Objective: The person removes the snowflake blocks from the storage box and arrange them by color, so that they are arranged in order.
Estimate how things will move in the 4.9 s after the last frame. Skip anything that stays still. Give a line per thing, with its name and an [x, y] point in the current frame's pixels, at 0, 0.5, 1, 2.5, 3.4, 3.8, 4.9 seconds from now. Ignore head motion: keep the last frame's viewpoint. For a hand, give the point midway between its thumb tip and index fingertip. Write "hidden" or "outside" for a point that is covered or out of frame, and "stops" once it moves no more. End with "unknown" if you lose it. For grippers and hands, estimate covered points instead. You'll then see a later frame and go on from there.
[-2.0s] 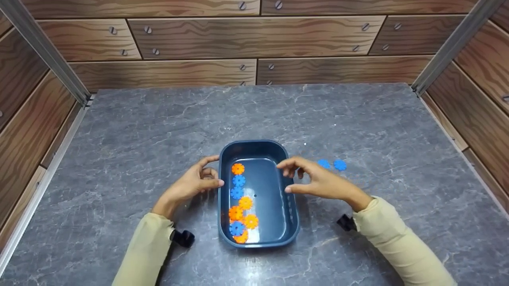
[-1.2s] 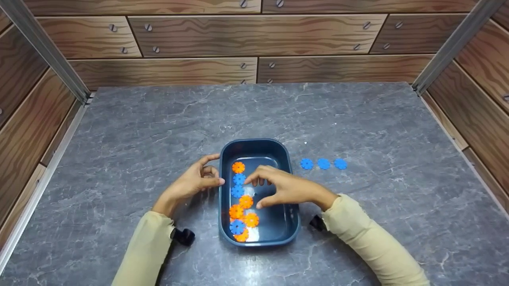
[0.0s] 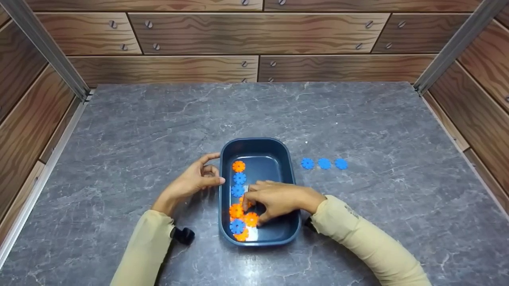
orange snowflake block: [251, 219] [251, 219] [251, 220] [251, 212] [274, 191] [288, 184] [312, 183]
right hand: [259, 219] [260, 221] [260, 221] [260, 214] [281, 194] [296, 186] [321, 186]

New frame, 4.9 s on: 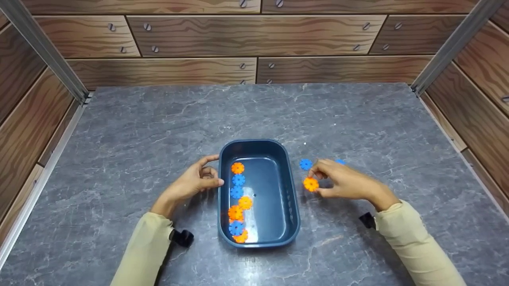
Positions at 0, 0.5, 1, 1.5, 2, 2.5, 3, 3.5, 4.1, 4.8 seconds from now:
orange snowflake block: [311, 184] [314, 191] stops
right hand: [320, 187] [323, 194] [320, 197] [319, 197] [317, 197] [317, 192] [314, 185] [304, 184] [279, 190] [255, 200]

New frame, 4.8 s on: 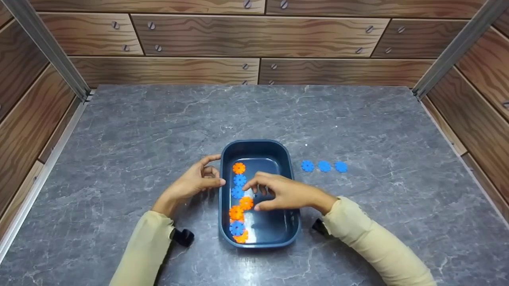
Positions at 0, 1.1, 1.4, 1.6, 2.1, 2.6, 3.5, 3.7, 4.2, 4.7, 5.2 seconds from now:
orange snowflake block: [236, 213] [236, 213] [236, 213] [235, 213] [236, 214] [237, 211] [249, 196] [252, 195] [265, 190] [283, 182] [297, 183]
right hand: [256, 201] [245, 212] [244, 213] [244, 214] [245, 214] [245, 211] [257, 198] [260, 197] [273, 193] [290, 187] [304, 187]

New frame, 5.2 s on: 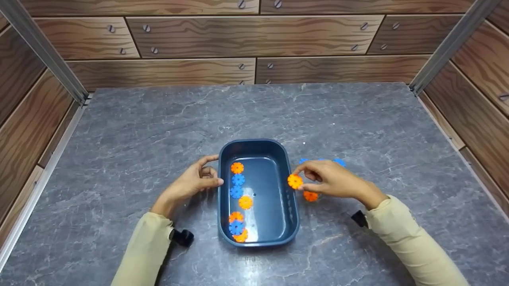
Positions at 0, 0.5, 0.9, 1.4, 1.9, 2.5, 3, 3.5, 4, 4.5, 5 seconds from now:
orange snowflake block: [295, 181] [313, 182] [320, 185] [327, 189] [330, 191] stops
right hand: [302, 185] [319, 186] [326, 189] [332, 191] [336, 194] [336, 196] [335, 194] [328, 183] [312, 178] [280, 179] [260, 185]

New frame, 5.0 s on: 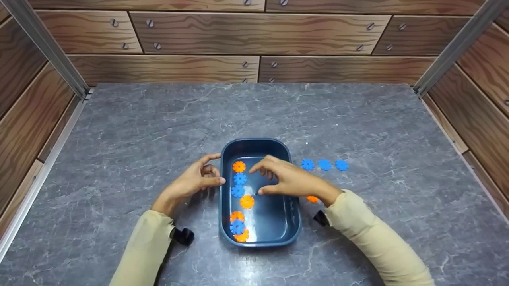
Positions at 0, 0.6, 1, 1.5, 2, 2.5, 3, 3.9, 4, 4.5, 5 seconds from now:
orange snowflake block: [247, 202] [247, 202] [247, 202] [248, 202] [250, 203] [250, 203] [251, 201] [261, 186] [263, 185] [285, 180] [303, 176]
right hand: [262, 185] [255, 199] [255, 205] [254, 207] [256, 207] [257, 206] [255, 204] [267, 190] [269, 188] [290, 185] [308, 181]

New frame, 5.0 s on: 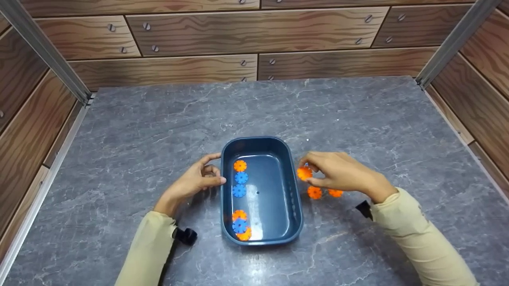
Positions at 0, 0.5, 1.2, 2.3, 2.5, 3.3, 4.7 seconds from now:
orange snowflake block: [304, 173] [324, 173] [341, 180] [352, 189] [352, 190] [353, 191] hidden
right hand: [309, 177] [327, 177] [344, 184] [354, 192] [354, 192] [344, 178] [289, 180]

